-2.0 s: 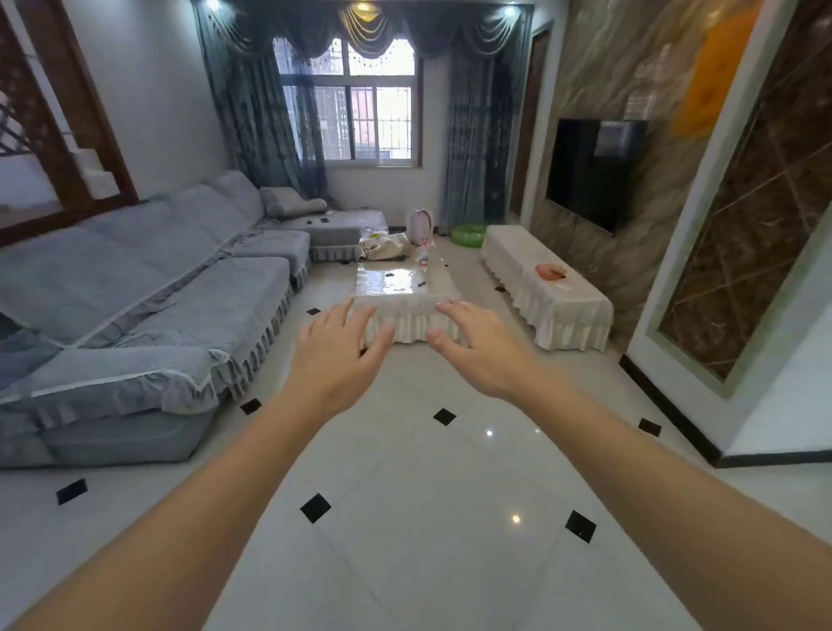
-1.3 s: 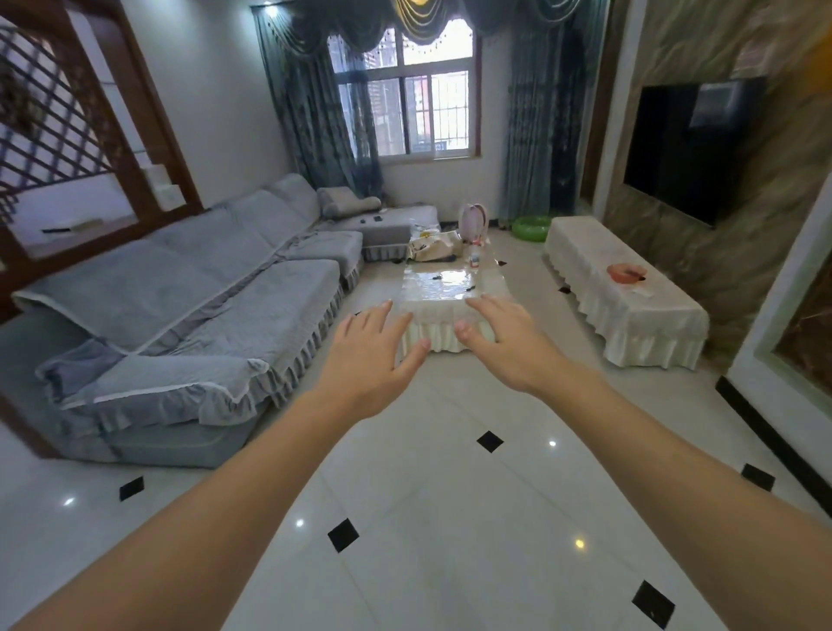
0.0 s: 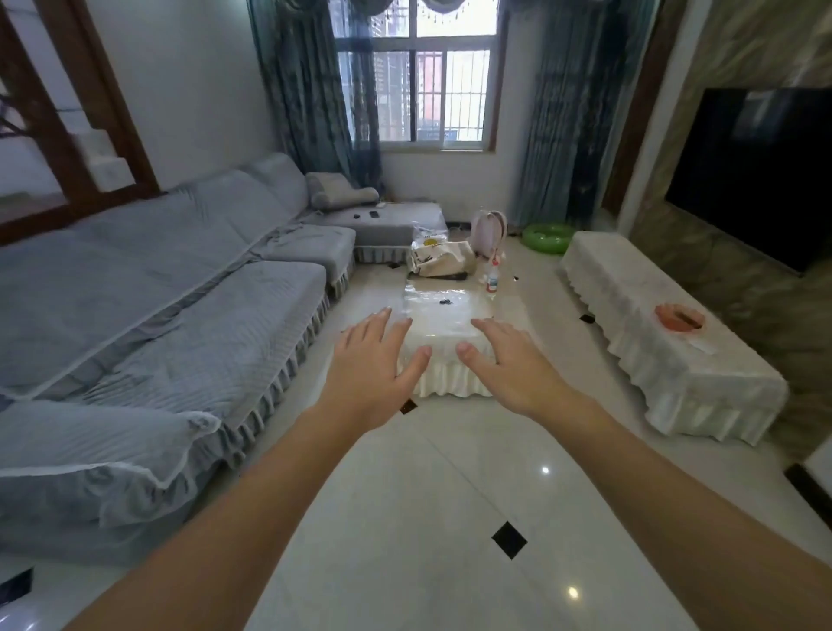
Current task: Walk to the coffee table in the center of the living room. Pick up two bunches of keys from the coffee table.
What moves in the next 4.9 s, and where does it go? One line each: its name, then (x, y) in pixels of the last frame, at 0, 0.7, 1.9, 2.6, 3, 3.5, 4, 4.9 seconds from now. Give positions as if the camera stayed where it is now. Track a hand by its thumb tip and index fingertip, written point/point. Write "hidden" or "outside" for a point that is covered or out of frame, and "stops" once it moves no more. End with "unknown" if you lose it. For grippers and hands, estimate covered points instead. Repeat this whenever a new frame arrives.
left hand: (423, 347)/(406, 317) (399, 262)/(388, 253) (361, 199)/(357, 196) (390, 195)/(392, 192) (414, 196)/(418, 194) (433, 199)/(438, 198) (448, 211)/(453, 213) (447, 257)/(451, 261)
right hand: (461, 341)/(475, 316) (421, 249)/(431, 242) (374, 191)/(382, 190) (404, 191)/(415, 192) (422, 191)/(434, 194) (445, 197)/(456, 203) (457, 211)/(467, 216) (460, 259)/(466, 264)

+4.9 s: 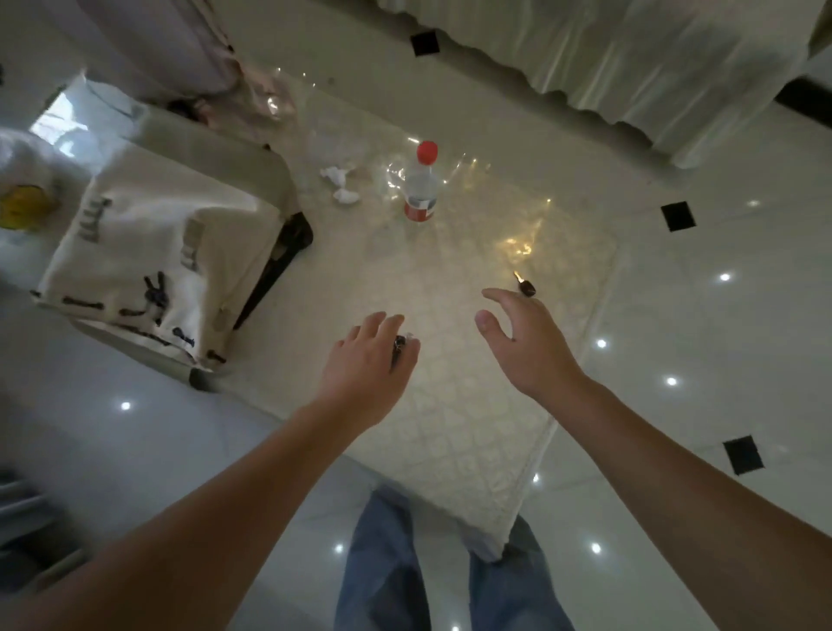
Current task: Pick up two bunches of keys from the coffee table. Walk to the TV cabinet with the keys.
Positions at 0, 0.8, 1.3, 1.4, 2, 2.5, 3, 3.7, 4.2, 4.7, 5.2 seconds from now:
black keys with metal clasp: (398, 347) (398, 347) (405, 348) (407, 351) (416, 369) (429, 366) (481, 314) (625, 384) outside outside outside
pair of black-headed keys: (525, 286) (525, 286) (523, 287) (527, 287) (485, 351) (472, 361) (541, 302) (653, 306) outside outside outside
left hand: (414, 339)/(399, 314) (412, 367)/(399, 338) (402, 355)/(399, 341) (403, 357)/(399, 343) (413, 370)/(413, 356) (423, 364)/(425, 365) (485, 319)/(482, 315) (599, 478)/(612, 448) unknown
right hand: (480, 311)/(484, 291) (479, 343)/(480, 323) (505, 317)/(512, 284) (510, 321)/(519, 287) (493, 359)/(487, 342) (480, 369)/(470, 351) (583, 325)/(570, 291) outside unknown

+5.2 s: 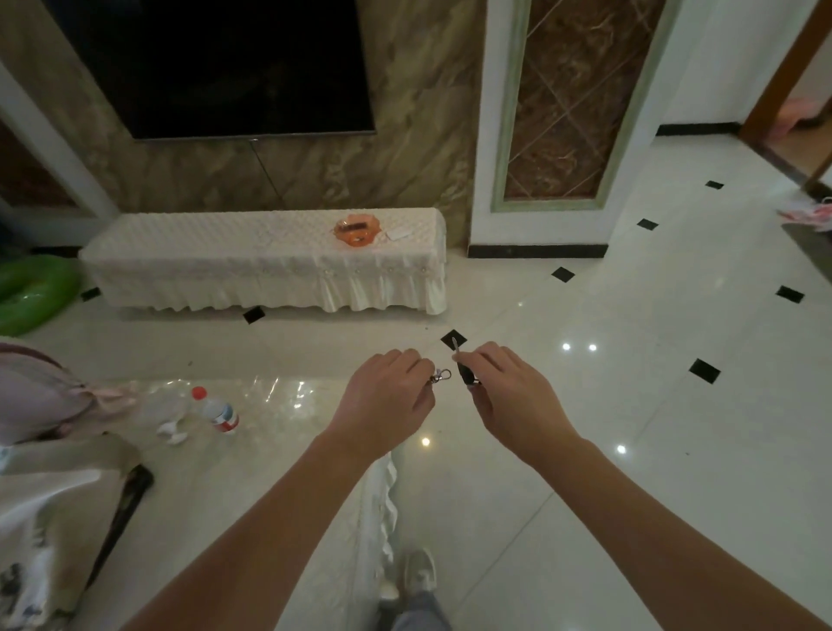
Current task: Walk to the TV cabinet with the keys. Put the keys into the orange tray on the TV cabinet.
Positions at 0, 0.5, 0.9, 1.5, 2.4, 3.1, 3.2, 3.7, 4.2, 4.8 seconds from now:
black keys with metal clasp: (438, 376) (384, 282) (373, 236) (384, 172) (337, 134) (342, 144) (342, 149) (346, 190) (351, 224) (352, 231)
pair of black-headed keys: (465, 371) (410, 279) (394, 233) (398, 169) (355, 133) (351, 143) (351, 147) (356, 186) (360, 219) (360, 222)
left hand: (422, 384)/(420, 385) (372, 287)/(372, 288) (363, 240)/(363, 240) (377, 175)/(377, 176) (334, 135)/(334, 132) (338, 144)/(338, 145) (338, 149)/(338, 150) (342, 193)/(344, 190) (348, 225)/(350, 224) (351, 231)/(351, 231)
right hand: (478, 384)/(459, 360) (418, 289)/(403, 270) (403, 242)/(389, 227) (401, 178)/(392, 164) (357, 136)/(351, 130) (353, 144)/(348, 141) (353, 149)/(346, 143) (358, 188)/(352, 183) (360, 221)/(357, 216) (360, 225)/(357, 220)

